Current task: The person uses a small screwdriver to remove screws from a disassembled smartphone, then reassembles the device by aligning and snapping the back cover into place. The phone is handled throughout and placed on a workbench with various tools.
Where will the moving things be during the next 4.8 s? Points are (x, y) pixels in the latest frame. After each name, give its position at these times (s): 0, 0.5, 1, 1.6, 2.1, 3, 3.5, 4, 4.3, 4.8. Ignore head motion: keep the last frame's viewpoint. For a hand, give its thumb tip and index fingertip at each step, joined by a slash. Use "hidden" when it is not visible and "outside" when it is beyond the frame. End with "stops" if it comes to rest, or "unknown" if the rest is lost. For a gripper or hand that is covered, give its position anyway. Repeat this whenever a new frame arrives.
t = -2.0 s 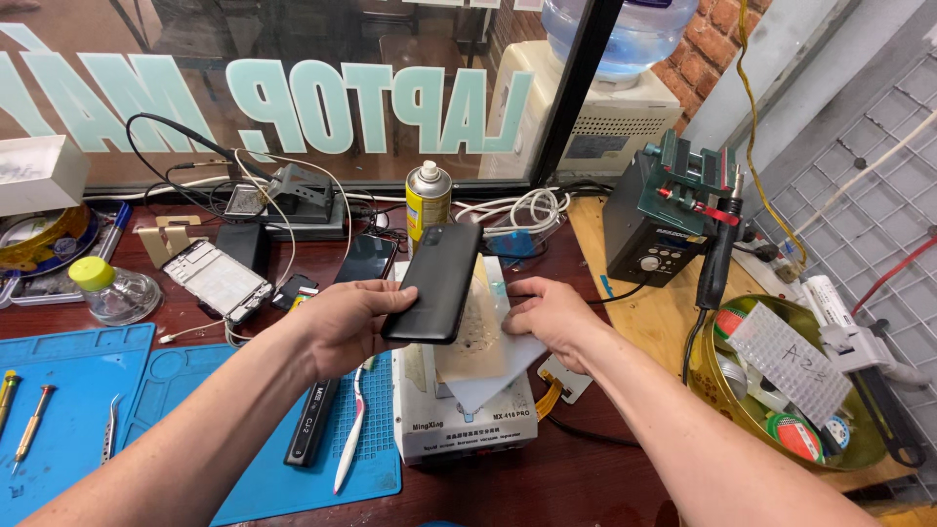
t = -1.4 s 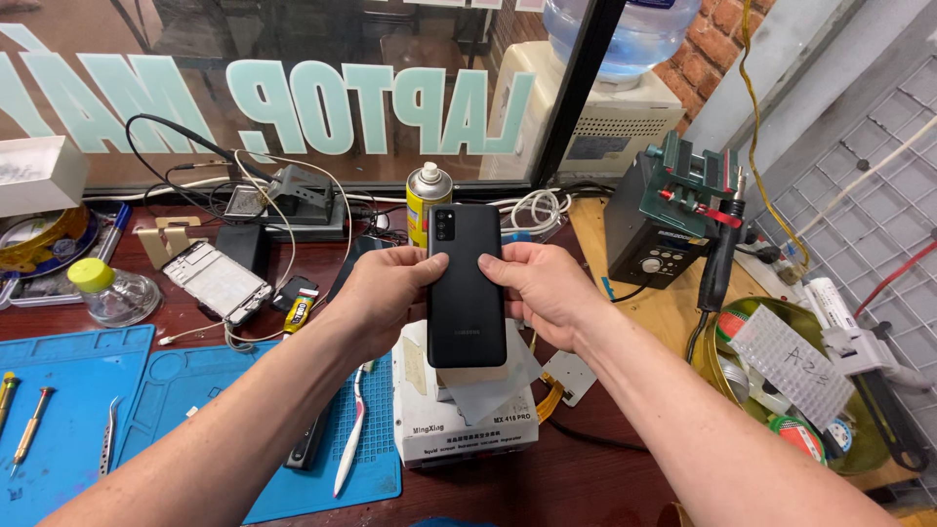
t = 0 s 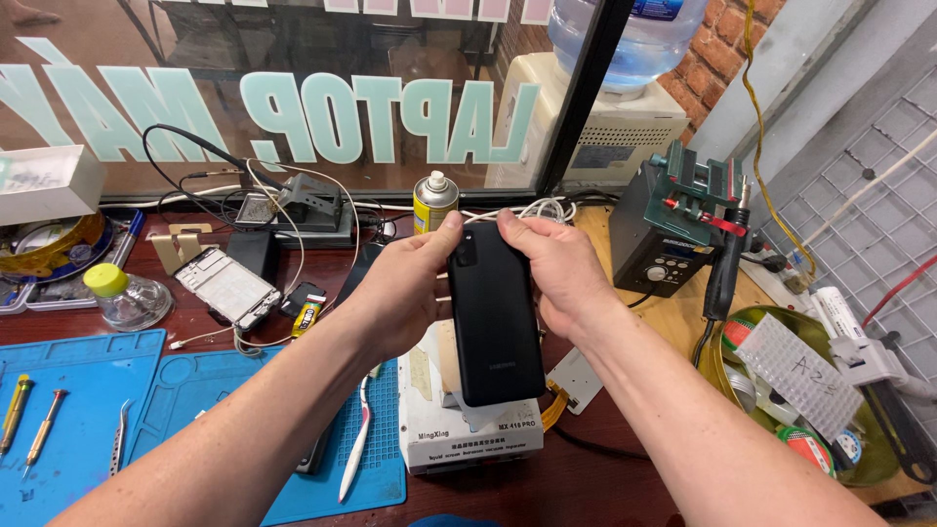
black Samsung smartphone: (493, 312) (476, 298) (520, 308) (460, 299) (461, 299) (476, 295) (471, 296) (469, 297) (461, 283) (476, 268)
left hand: (451, 224)/(481, 245) (453, 255)/(463, 256) (460, 294)/(465, 279) (448, 295)/(450, 279) (446, 289)/(449, 280) (425, 286)/(424, 282) (421, 286)/(423, 277) (421, 286)/(418, 282) (423, 262)/(426, 255) (459, 236)/(460, 224)
right hand: (507, 211)/(488, 229) (488, 238)/(481, 254) (480, 283)/(473, 297) (473, 296)/(473, 281) (469, 289)/(476, 281) (441, 286)/(442, 278) (434, 284)/(434, 272) (431, 282)/(432, 274) (450, 250)/(449, 235) (469, 231)/(465, 219)

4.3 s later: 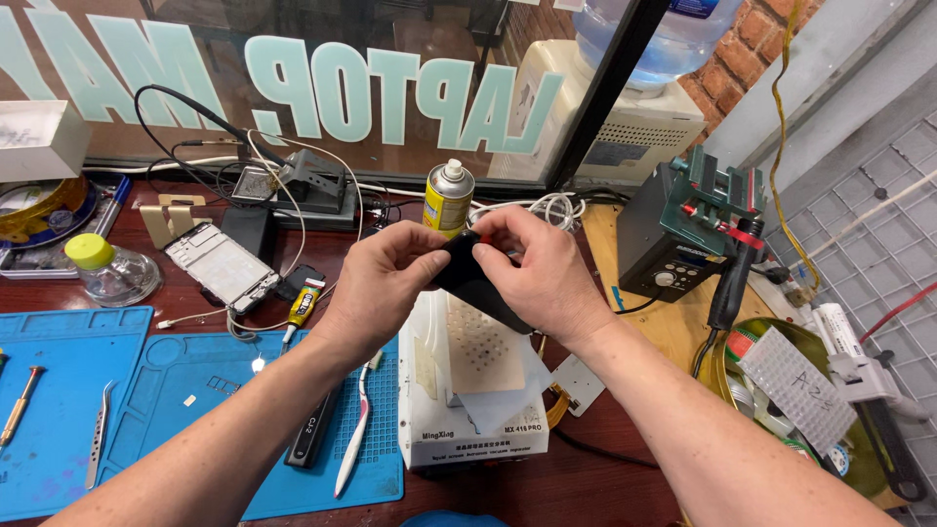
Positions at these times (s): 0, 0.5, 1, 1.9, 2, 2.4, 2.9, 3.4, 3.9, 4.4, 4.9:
black Samsung smartphone: (483, 283) (504, 269) (508, 261) (501, 303) (498, 307) (490, 313) (476, 309) (453, 307) (470, 295) (470, 266) (502, 253)
left hand: (444, 257)/(447, 250) (488, 234)/(489, 221) (494, 221)/(500, 202) (509, 293)/(508, 278) (507, 301)/(504, 283) (491, 298)/(491, 285) (451, 295)/(450, 271) (442, 294)/(440, 282) (431, 281)/(433, 270) (442, 246)/(448, 233) (460, 218)/(465, 210)
right hand: (476, 247)/(475, 231) (501, 230)/(497, 217) (518, 215)/(514, 198) (518, 288)/(514, 274) (520, 294)/(515, 279) (511, 300)/(507, 287) (511, 296)/(510, 284) (467, 294)/(468, 282) (457, 287)/(461, 262) (474, 238)/(475, 225) (512, 206)/(514, 195)

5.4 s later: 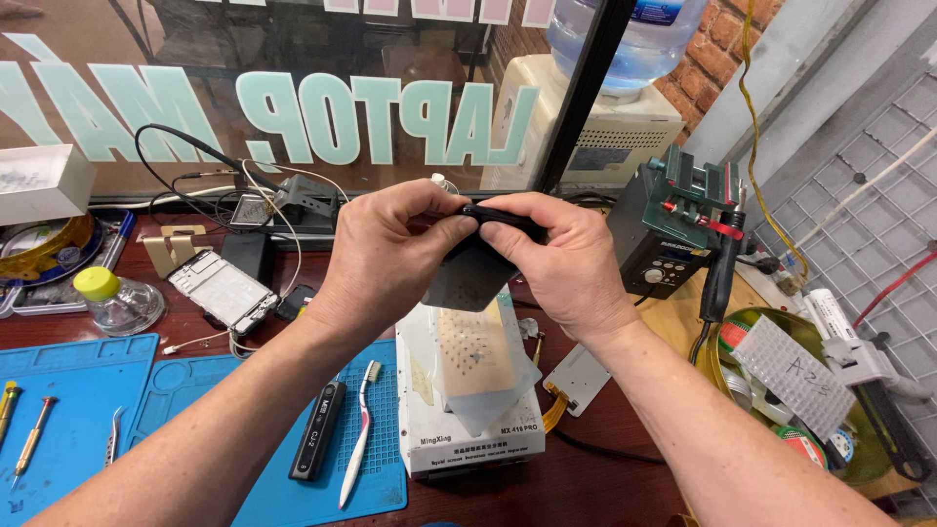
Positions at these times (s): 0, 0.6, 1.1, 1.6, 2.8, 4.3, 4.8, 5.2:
black Samsung smartphone: (476, 261) (480, 311) (476, 323) (464, 319) (446, 318) (337, 283) (243, 298) (67, 327)
left hand: (467, 223)/(464, 216) (482, 303)/(475, 279) (480, 303)/(476, 294) (437, 311)/(435, 292) (416, 306)/(412, 286) (301, 239)/(312, 242) (198, 281)/(205, 276) (32, 301)/(56, 279)
right hand: (485, 232)/(479, 206) (505, 298)/(496, 278) (496, 303)/(494, 291) (493, 303)/(494, 296) (473, 307)/(436, 286) (361, 275)/(347, 277) (259, 299)/(247, 294) (104, 280)/(141, 257)

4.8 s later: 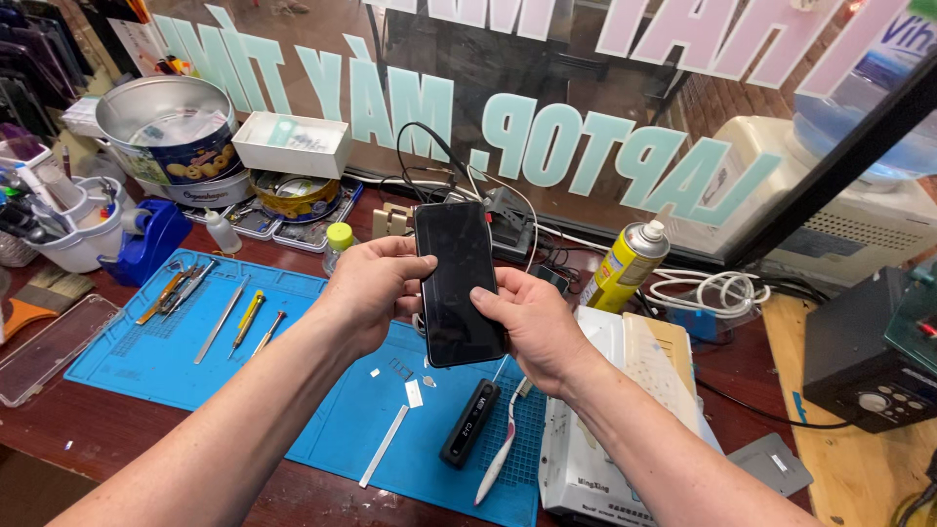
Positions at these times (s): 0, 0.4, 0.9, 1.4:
black Samsung smartphone: (460, 284) (332, 264) (210, 229) (190, 225)
left hand: (430, 259)/(436, 256) (323, 238)/(338, 226) (212, 210)/(234, 199) (176, 176)/(200, 176)
right hand: (477, 291)/(464, 282) (366, 236)/(390, 225) (226, 168)/(234, 164) (213, 163)/(219, 167)

